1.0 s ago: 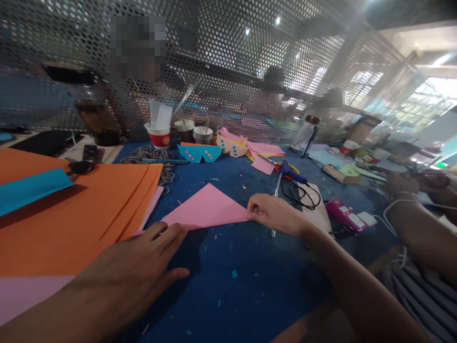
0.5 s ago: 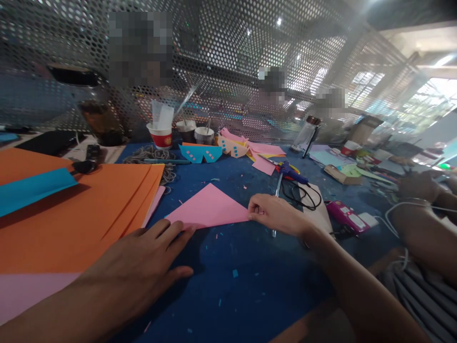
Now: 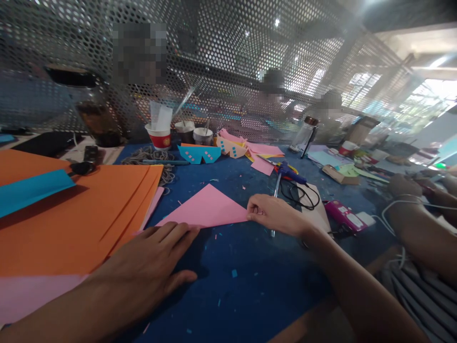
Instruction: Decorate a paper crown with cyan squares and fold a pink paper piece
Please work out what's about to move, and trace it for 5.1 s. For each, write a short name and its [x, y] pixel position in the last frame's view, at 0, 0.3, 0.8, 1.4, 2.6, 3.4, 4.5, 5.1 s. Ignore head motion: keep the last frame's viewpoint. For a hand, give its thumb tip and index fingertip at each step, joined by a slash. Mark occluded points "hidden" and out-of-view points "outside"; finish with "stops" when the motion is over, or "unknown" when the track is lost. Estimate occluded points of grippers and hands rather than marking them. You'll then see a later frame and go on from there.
left hand: [197, 264]/[200, 232] [200, 266]/[202, 233] [201, 267]/[203, 233] [202, 264]/[207, 230] [209, 261]/[216, 223] [217, 254]/[226, 224] [216, 251]/[225, 223] [215, 253]/[221, 225]
right hand: [250, 214]/[251, 216] [250, 215]/[251, 216] [253, 214]/[254, 217] [254, 213]/[255, 217] [253, 213]/[255, 217] [253, 213]/[255, 216] [236, 217]/[229, 216] [243, 220]/[232, 217]

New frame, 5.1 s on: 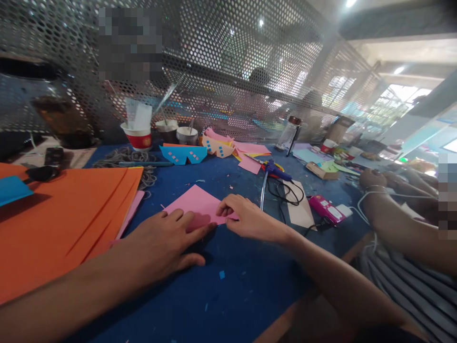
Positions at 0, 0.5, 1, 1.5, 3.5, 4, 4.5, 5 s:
pink folded paper triangle: [197, 204] [197, 208] [196, 211] [197, 211] [195, 211] [195, 211] [191, 214] [193, 215]
left hand: [202, 256]/[209, 227] [182, 265]/[198, 229] [167, 271]/[180, 234] [169, 278]/[178, 236] unknown
right hand: [231, 220]/[220, 218] [237, 219]/[223, 217] [242, 218]/[227, 216] [241, 217]/[227, 216] [238, 213]/[230, 214] [213, 225]/[214, 225] [209, 232]/[206, 226] [210, 230]/[209, 232]

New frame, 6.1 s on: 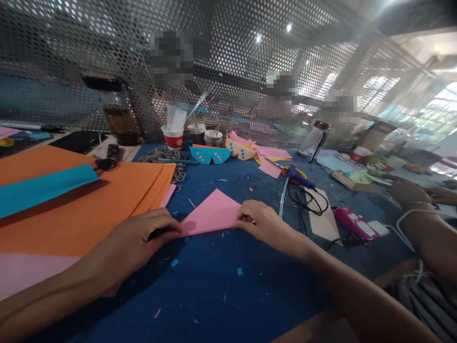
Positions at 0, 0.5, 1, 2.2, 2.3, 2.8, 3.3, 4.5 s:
left hand: [181, 228]/[180, 233] [182, 227]/[182, 231] [183, 232]/[186, 235] [190, 254]/[194, 241] [193, 258]/[197, 240] [195, 262]/[202, 236] [194, 262]/[201, 236] [207, 259]/[215, 232]
right hand: [232, 223]/[237, 225] [235, 219]/[242, 223] [236, 219]/[244, 224] [237, 216]/[247, 222] [238, 217]/[247, 222] [239, 217]/[248, 220] [243, 216]/[248, 220] [244, 217]/[253, 220]

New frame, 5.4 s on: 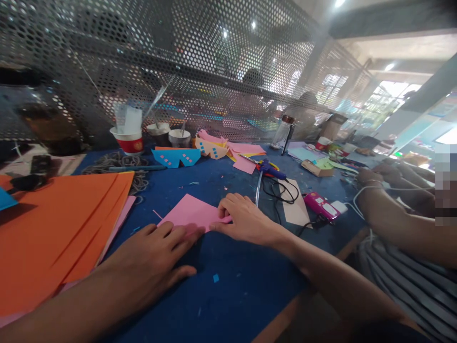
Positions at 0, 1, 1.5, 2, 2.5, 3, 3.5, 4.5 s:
left hand: [195, 262]/[202, 233] [195, 260]/[203, 232] [196, 261]/[204, 232] [196, 262]/[203, 233] [196, 265]/[203, 232] [196, 263]/[202, 235] [195, 262]/[203, 232] [185, 260]/[200, 231]
right hand: [210, 225]/[222, 219] [228, 220]/[226, 219] [234, 219]/[229, 219] [227, 218]/[228, 216] [242, 216]/[231, 216] [225, 221]/[219, 220] [227, 219]/[224, 221] [236, 217]/[233, 218]

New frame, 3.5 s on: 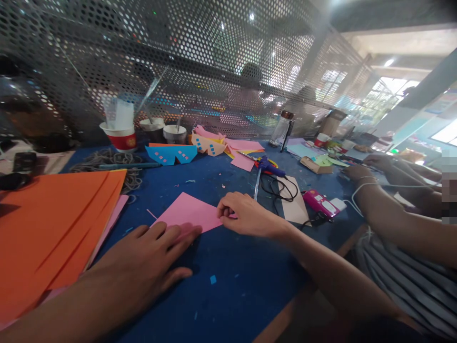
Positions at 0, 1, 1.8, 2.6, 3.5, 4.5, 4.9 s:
left hand: [191, 263]/[199, 231] [181, 261]/[197, 231] [180, 261]/[196, 231] [167, 275]/[180, 242] [157, 242]/[161, 240] [146, 246]/[173, 239] [160, 254]/[180, 237]
right hand: [225, 218]/[221, 220] [234, 216]/[231, 217] [240, 212]/[234, 214] [206, 230]/[208, 230] [207, 226]/[209, 228] [209, 224]/[193, 227] [206, 231]/[188, 232]

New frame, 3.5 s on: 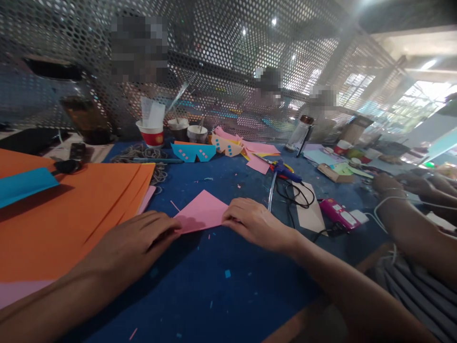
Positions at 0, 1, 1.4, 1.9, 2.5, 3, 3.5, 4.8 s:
left hand: [180, 230]/[181, 230] [169, 233]/[191, 230] [181, 242]/[198, 230] [179, 252]/[187, 236] [179, 258]/[193, 235] [179, 258]/[185, 236] [180, 260]/[188, 237] [162, 283]/[174, 241]
right hand: [223, 222]/[224, 224] [225, 220]/[210, 222] [222, 226]/[205, 226] [238, 221]/[227, 225] [234, 218]/[229, 219] [245, 219]/[232, 218] [250, 219]/[232, 218] [250, 223]/[237, 221]

